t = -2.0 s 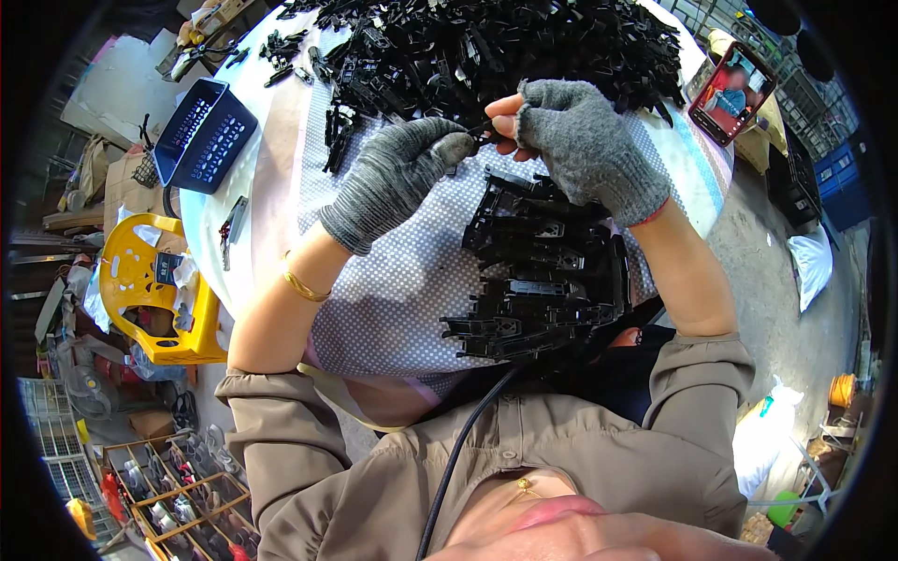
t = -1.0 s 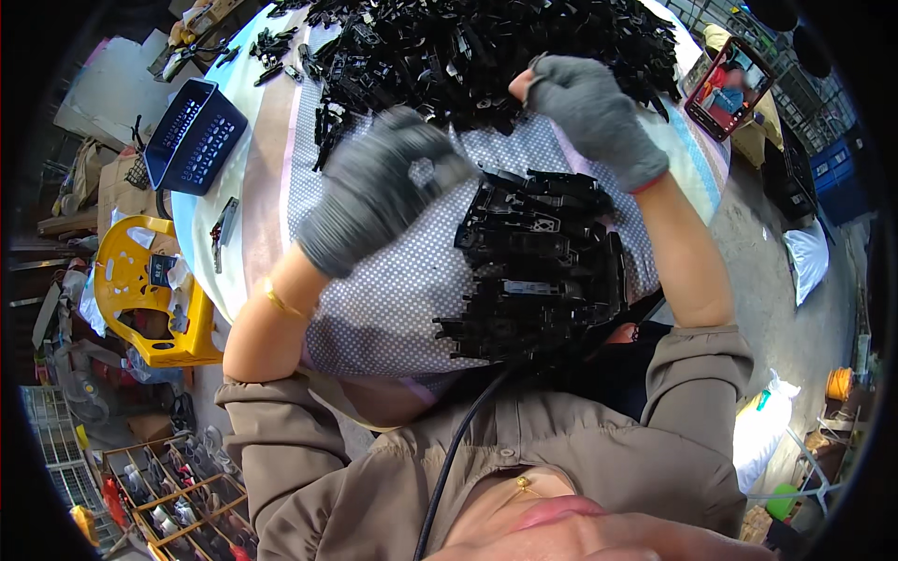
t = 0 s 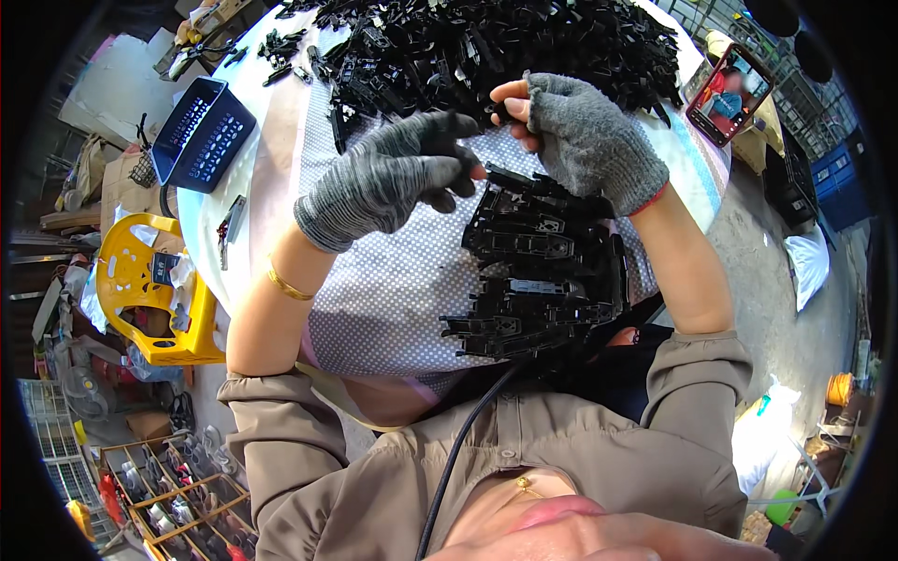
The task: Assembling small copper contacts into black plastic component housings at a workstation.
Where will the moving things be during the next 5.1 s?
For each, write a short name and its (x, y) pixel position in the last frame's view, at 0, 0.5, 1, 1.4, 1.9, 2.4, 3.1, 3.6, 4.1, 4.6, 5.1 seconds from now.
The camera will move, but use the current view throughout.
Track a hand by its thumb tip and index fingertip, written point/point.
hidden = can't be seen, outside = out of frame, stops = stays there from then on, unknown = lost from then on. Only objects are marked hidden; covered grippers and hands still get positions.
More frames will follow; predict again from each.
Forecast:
black plastic housing: (464, 144) (480, 136) (510, 164) hidden hidden hidden hidden hidden hidden hidden hidden
black plastic housing: hidden hidden hidden hidden (335, 119) (442, 108) (474, 132) (513, 162) hidden hidden hidden
small black plastic lever: hidden hidden hidden hidden hidden (472, 124) (490, 125) hidden hidden hidden hidden
left hand: (448, 152)/(469, 128) (468, 149)/(473, 148) (502, 171)/(502, 173) (534, 216)/(536, 186) (358, 130)/(321, 130) (419, 108)/(425, 86) (461, 150)/(463, 142) (495, 162)/(495, 160) (530, 222)/(531, 180) (382, 130)/(401, 109) (396, 150)/(397, 138)
right hand: (513, 101)/(495, 99) (510, 112)/(495, 113) (511, 72)/(470, 131) (543, 75)/(475, 113) (535, 91)/(537, 81) (497, 114)/(488, 113) (501, 115)/(490, 116) (513, 87)/(474, 102) (576, 43)/(518, 68) (461, 173)/(466, 159) (521, 137)/(520, 126)

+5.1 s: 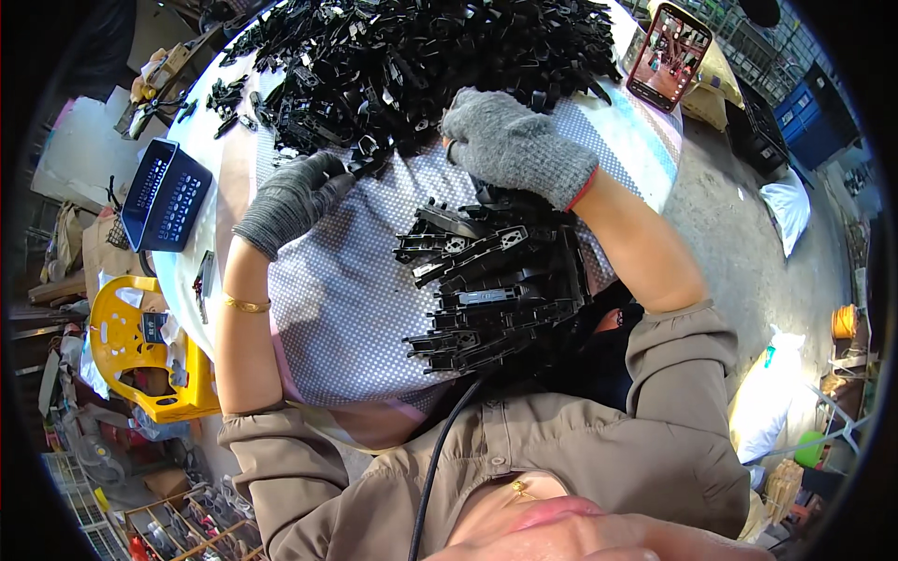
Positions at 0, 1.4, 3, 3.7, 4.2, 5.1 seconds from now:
black plastic housing: (362, 167) (411, 159) hidden hidden hidden hidden
black plastic housing: hidden hidden hidden (433, 171) (427, 174) (420, 146)
left hand: (341, 184)/(340, 171) (393, 169)/(402, 164) (437, 236)/(450, 215) (422, 181)/(413, 162) (417, 195)/(413, 162) (411, 166)/(417, 160)
right hand: (455, 148)/(454, 137) (428, 132)/(421, 137) (466, 121)/(460, 104) (473, 120)/(476, 108) (455, 112)/(459, 108) (441, 116)/(432, 124)

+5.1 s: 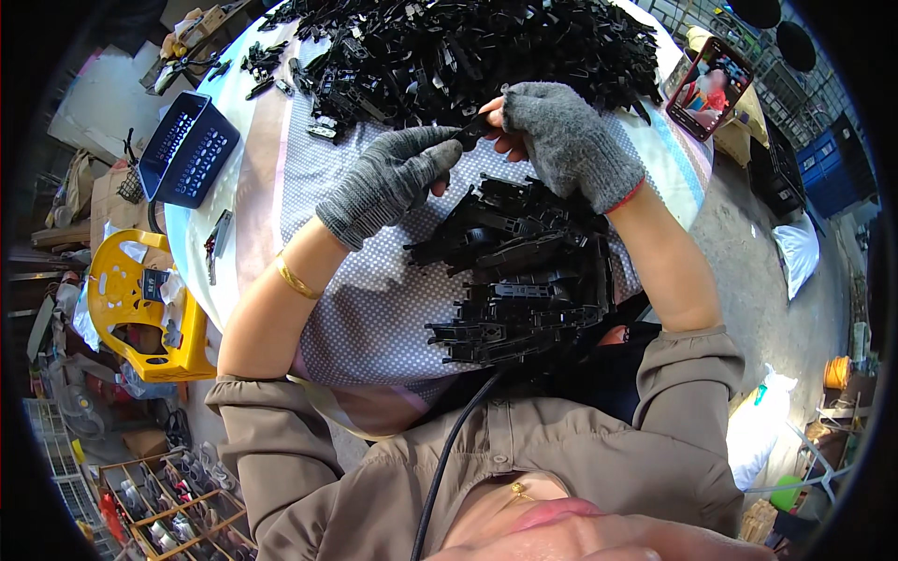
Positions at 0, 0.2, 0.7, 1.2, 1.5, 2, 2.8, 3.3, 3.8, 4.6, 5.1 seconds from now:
black plastic housing: hidden hidden hidden hidden hidden hidden (455, 131) (465, 141) (490, 153) hidden hidden
black plastic housing: hidden hidden hidden hidden hidden hidden hidden hidden hidden (440, 150) (459, 157)
left hand: (460, 151)/(464, 147) (461, 148)/(462, 143) (501, 176)/(504, 153) (394, 125)/(400, 100) (364, 117)/(376, 92) (369, 104)/(375, 74) (441, 144)/(445, 138) (448, 147)/(449, 140) (463, 159)/(467, 156) (506, 229)/(511, 202) (457, 173)/(454, 152)
right hand: (496, 107)/(484, 114) (495, 111)/(481, 116) (479, 99)/(439, 135) (483, 118)/(480, 111) (465, 149)/(472, 133) (496, 127)/(492, 112) (483, 112)/(466, 111) (484, 121)/(479, 126) (487, 90)/(468, 130) (508, 119)/(515, 98) (473, 126)/(475, 122)

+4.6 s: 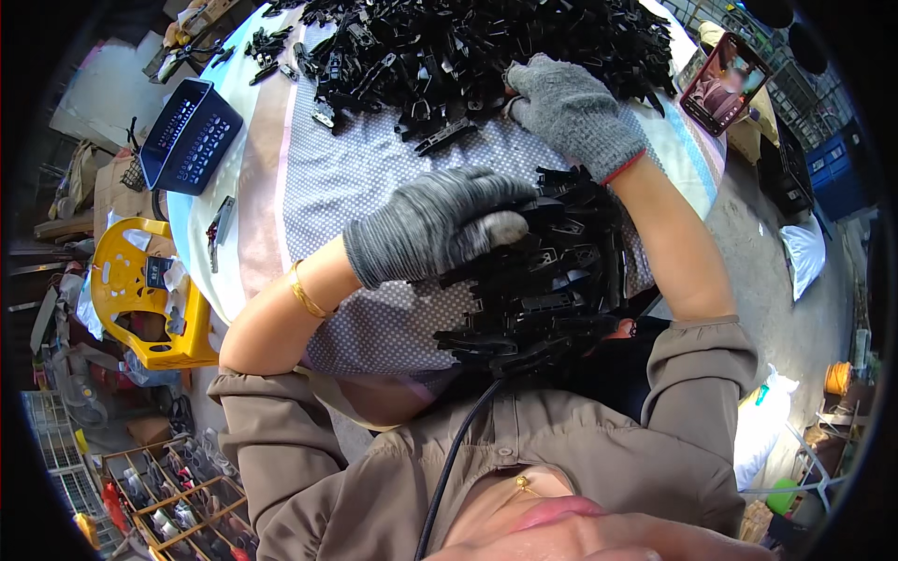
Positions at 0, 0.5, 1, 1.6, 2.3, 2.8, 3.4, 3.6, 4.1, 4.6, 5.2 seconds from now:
black plastic housing: (446, 136) (465, 144) (461, 125) (473, 130) (469, 119) hidden hidden hidden hidden hidden hidden
left hand: (515, 219)/(519, 191) (464, 160)/(460, 138) (444, 144)/(439, 132) (460, 144)/(468, 134) (457, 131)/(464, 126) (495, 157)/(504, 141) (460, 133)/(452, 121) (453, 135)/(453, 117) (450, 157)/(449, 132) (452, 128)/(463, 126) (460, 136)/(467, 131)
right hand: (516, 105)/(524, 84) (480, 112)/(482, 108) (505, 125)/(497, 106) (501, 93)/(479, 86) (497, 89)/(487, 95) (478, 83)/(443, 105) (525, 90)/(543, 88) (528, 106)/(537, 94) (542, 84)/(536, 72) (506, 101)/(495, 99) (490, 114)/(486, 113)

